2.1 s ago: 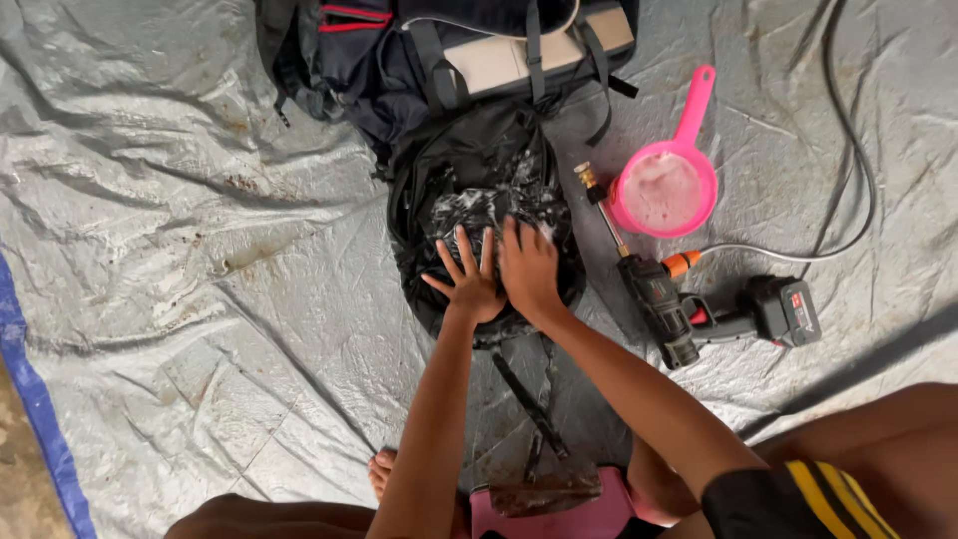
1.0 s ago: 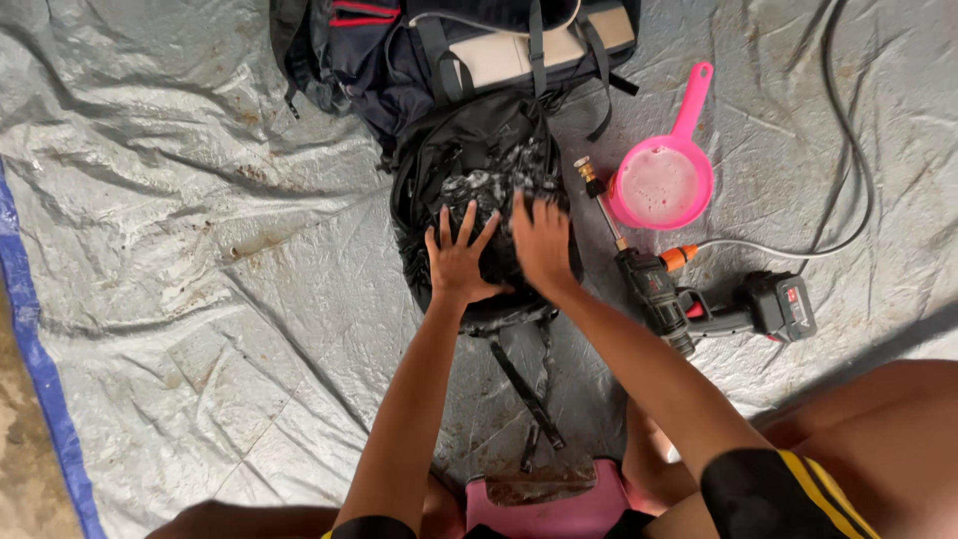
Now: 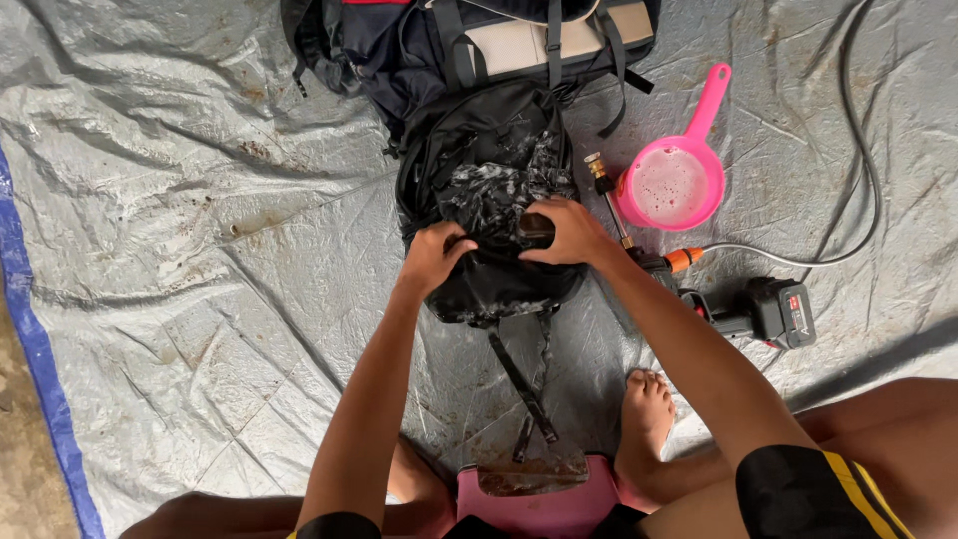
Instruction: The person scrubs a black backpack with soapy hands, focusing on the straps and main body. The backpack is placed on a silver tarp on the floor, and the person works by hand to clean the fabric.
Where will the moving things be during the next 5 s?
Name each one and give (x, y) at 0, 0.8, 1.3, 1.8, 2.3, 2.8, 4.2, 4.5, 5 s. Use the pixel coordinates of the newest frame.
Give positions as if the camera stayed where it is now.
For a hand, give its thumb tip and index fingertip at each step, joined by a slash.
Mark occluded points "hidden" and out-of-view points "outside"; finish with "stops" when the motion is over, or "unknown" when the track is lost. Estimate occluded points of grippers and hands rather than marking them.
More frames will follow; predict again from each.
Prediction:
small dark scrub brush: (536, 226) (524, 233) (534, 230) (511, 251) (544, 194) (546, 199) (570, 258) (556, 200) (549, 184)
left hand: (476, 238)/(465, 238) (490, 259)/(478, 249) (499, 313)/(491, 232) (494, 309)/(488, 225) (498, 245)/(498, 217) (493, 306)/(513, 215) stops
right hand: (519, 255)/(524, 215) (516, 241)/(528, 207) (506, 234)/(520, 201) (488, 251)/(495, 223) (522, 197)/(530, 171) (521, 201)/(531, 180) (553, 254)/(566, 232) (539, 204)/(552, 179) (527, 192)/(536, 167)

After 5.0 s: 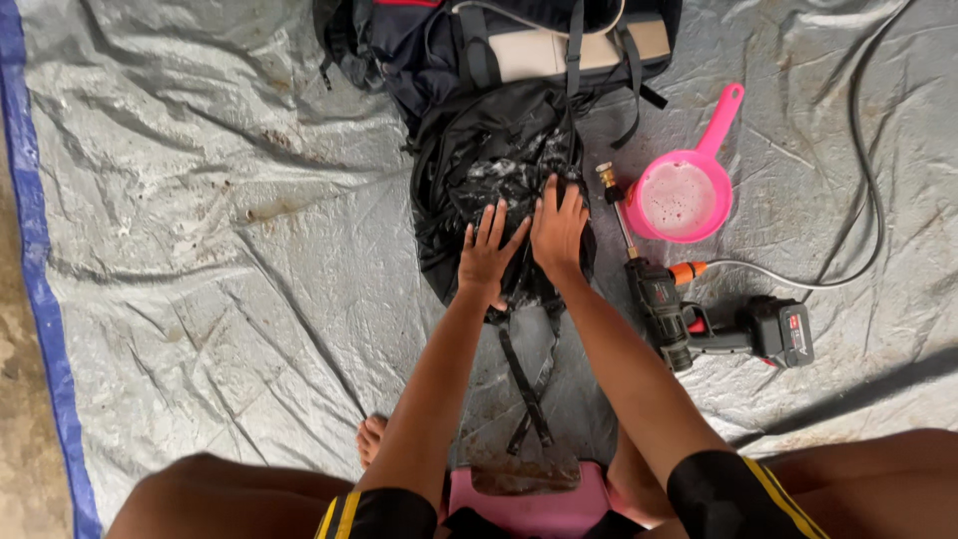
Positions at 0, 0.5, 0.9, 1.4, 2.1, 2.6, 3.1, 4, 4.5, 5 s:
small dark scrub brush: (563, 193) (548, 209) hidden hidden (593, 218) (590, 226) (575, 221) hidden hidden hidden
right hand: (541, 199)/(552, 175) (527, 212)/(538, 189) (513, 266)/(514, 239) (519, 273)/(518, 246) (574, 221)/(583, 199) (574, 225)/(583, 211) (558, 227)/(565, 204) (537, 269)/(538, 247) (533, 265)/(540, 244) (531, 258)/(539, 235)

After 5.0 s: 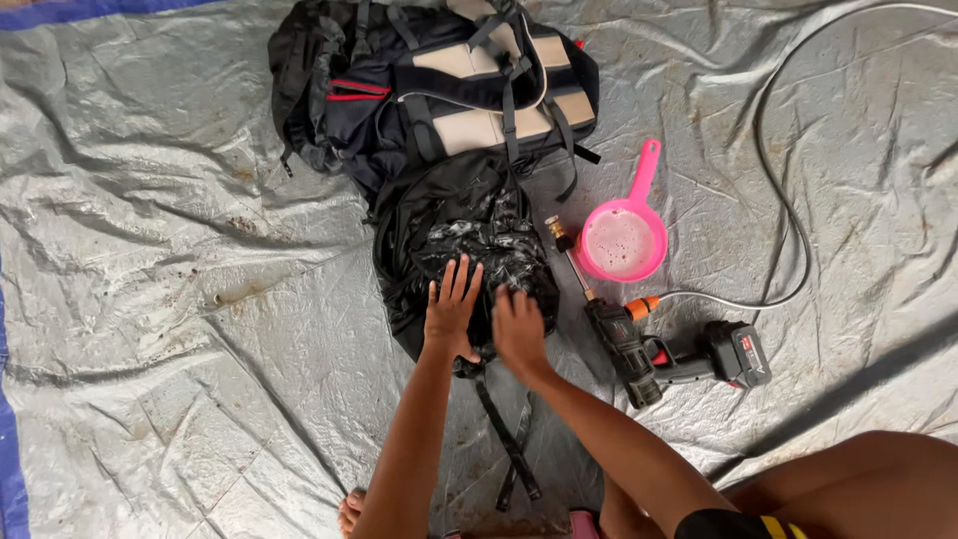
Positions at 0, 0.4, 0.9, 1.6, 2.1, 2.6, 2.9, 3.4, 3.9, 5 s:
small dark scrub brush: hidden (531, 270) (534, 269) (498, 307) (517, 311) (570, 244) (600, 230) (614, 228) (515, 317) (492, 306)
left hand: (478, 360)/(483, 267) (478, 357)/(483, 264) (479, 357)/(482, 264) (479, 360)/(483, 267) (480, 358)/(486, 265) (485, 355)/(489, 262) (485, 352)/(489, 261) (484, 354)/(488, 261) (482, 355)/(486, 264) (479, 354)/(466, 286)
right hand: (496, 306)/(500, 284) (512, 276)/(524, 256) (512, 272)/(523, 254) (481, 311)/(481, 291) (500, 316)/(500, 296) (564, 222)/(574, 225) (594, 212)/(600, 212) (603, 231)/(615, 222) (499, 318)/(502, 299) (474, 310)/(477, 293)

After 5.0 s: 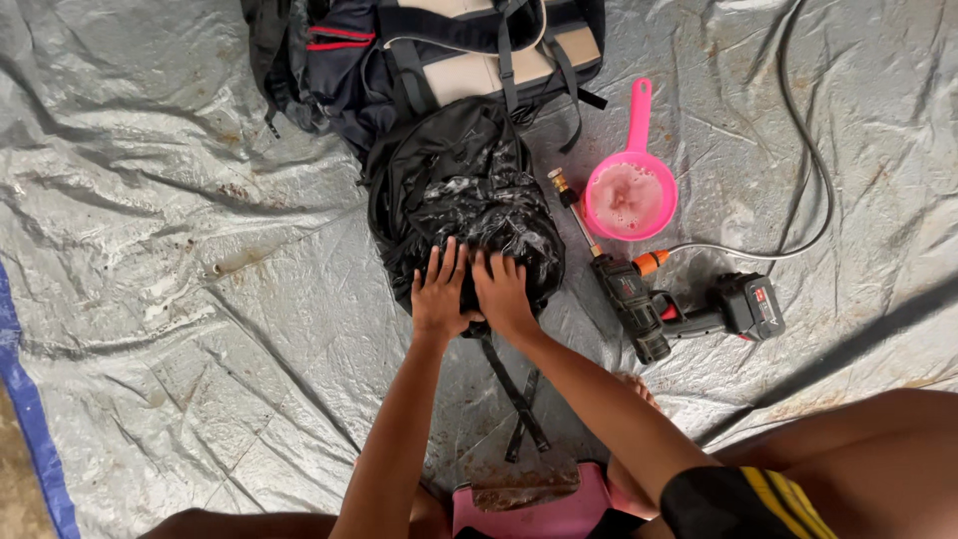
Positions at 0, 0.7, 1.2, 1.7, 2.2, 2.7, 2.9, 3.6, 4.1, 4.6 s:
small dark scrub brush: (493, 266) (491, 271) (491, 275) (493, 294) (489, 261) (497, 262) (533, 231) (480, 284) stops
right hand: (474, 271)/(476, 253) (474, 276)/(471, 258) (475, 280)/(474, 265) (478, 301)/(476, 285) (470, 269)/(470, 248) (478, 269)/(477, 249) (517, 234)/(528, 219) (463, 282)/(468, 268) stops

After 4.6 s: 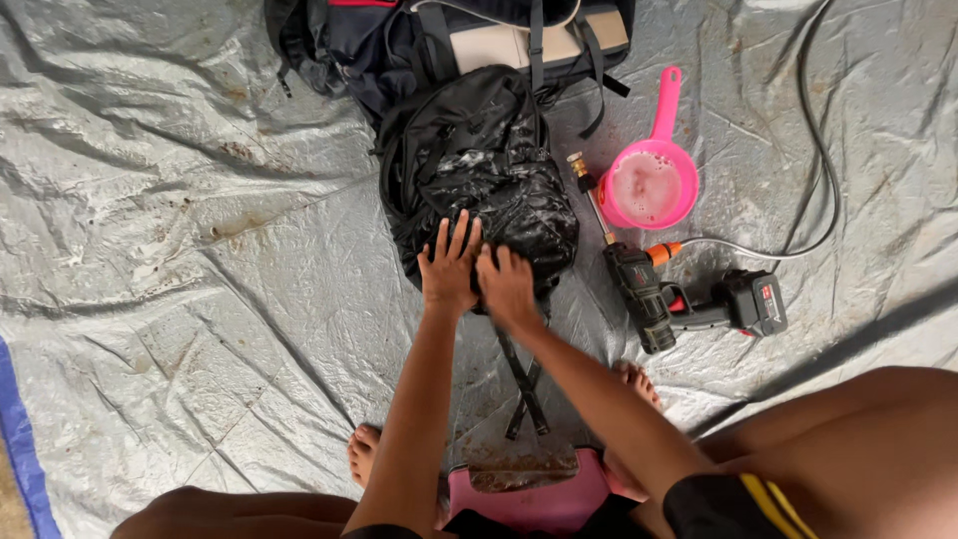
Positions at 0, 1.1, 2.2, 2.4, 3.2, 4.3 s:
small dark scrub brush: (497, 264) (555, 222) (511, 210) (526, 196) (489, 226) (520, 199)
left hand: (479, 285)/(479, 221) (497, 291)/(481, 217) (472, 292)/(474, 223) (458, 285)/(450, 230) (458, 304)/(441, 235) (458, 303)/(442, 231)
right hand: (478, 267)/(483, 246) (532, 219)/(543, 208) (490, 213)/(495, 196) (499, 199)/(512, 178) (468, 226)/(470, 211) (498, 200)/(506, 183)

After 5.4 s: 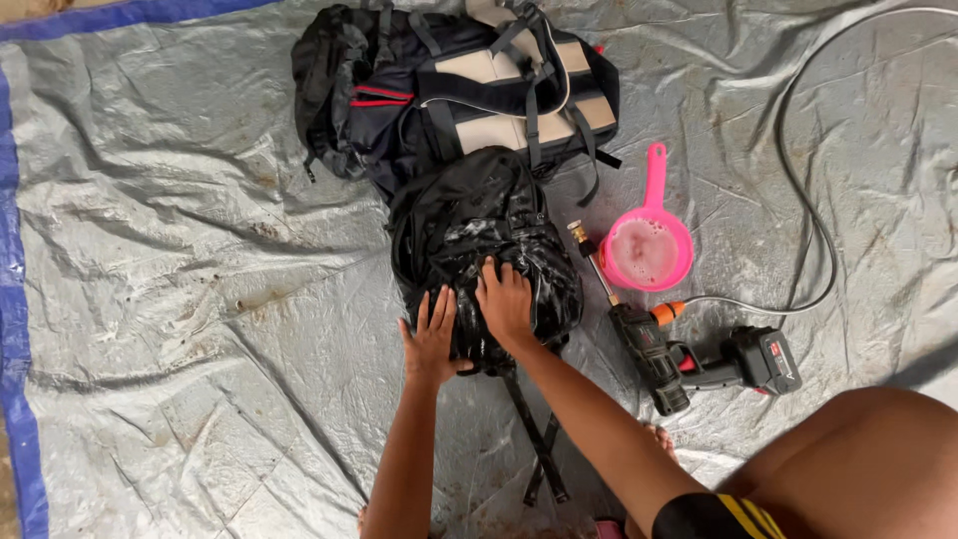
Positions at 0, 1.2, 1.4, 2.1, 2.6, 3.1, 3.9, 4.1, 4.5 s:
small dark scrub brush: (501, 275) (475, 321) (495, 295) (512, 274) (508, 289) (485, 317) (497, 279) (475, 325) (485, 311)
left hand: (470, 367)/(454, 293) (464, 363)/(455, 293) (469, 365)/(454, 292) (469, 364)/(452, 291) (469, 364)/(453, 292) (466, 367)/(451, 292) (471, 363)/(453, 295) (468, 364)/(453, 300) (453, 352)/(452, 293)
right hand: (482, 275)/(488, 260) (459, 325)/(456, 306) (483, 300)/(480, 284) (496, 281)/(500, 262) (490, 295)/(494, 275) (470, 327)/(460, 309) (478, 288)/(479, 266) (463, 333)/(451, 320) (471, 320)/(468, 304)

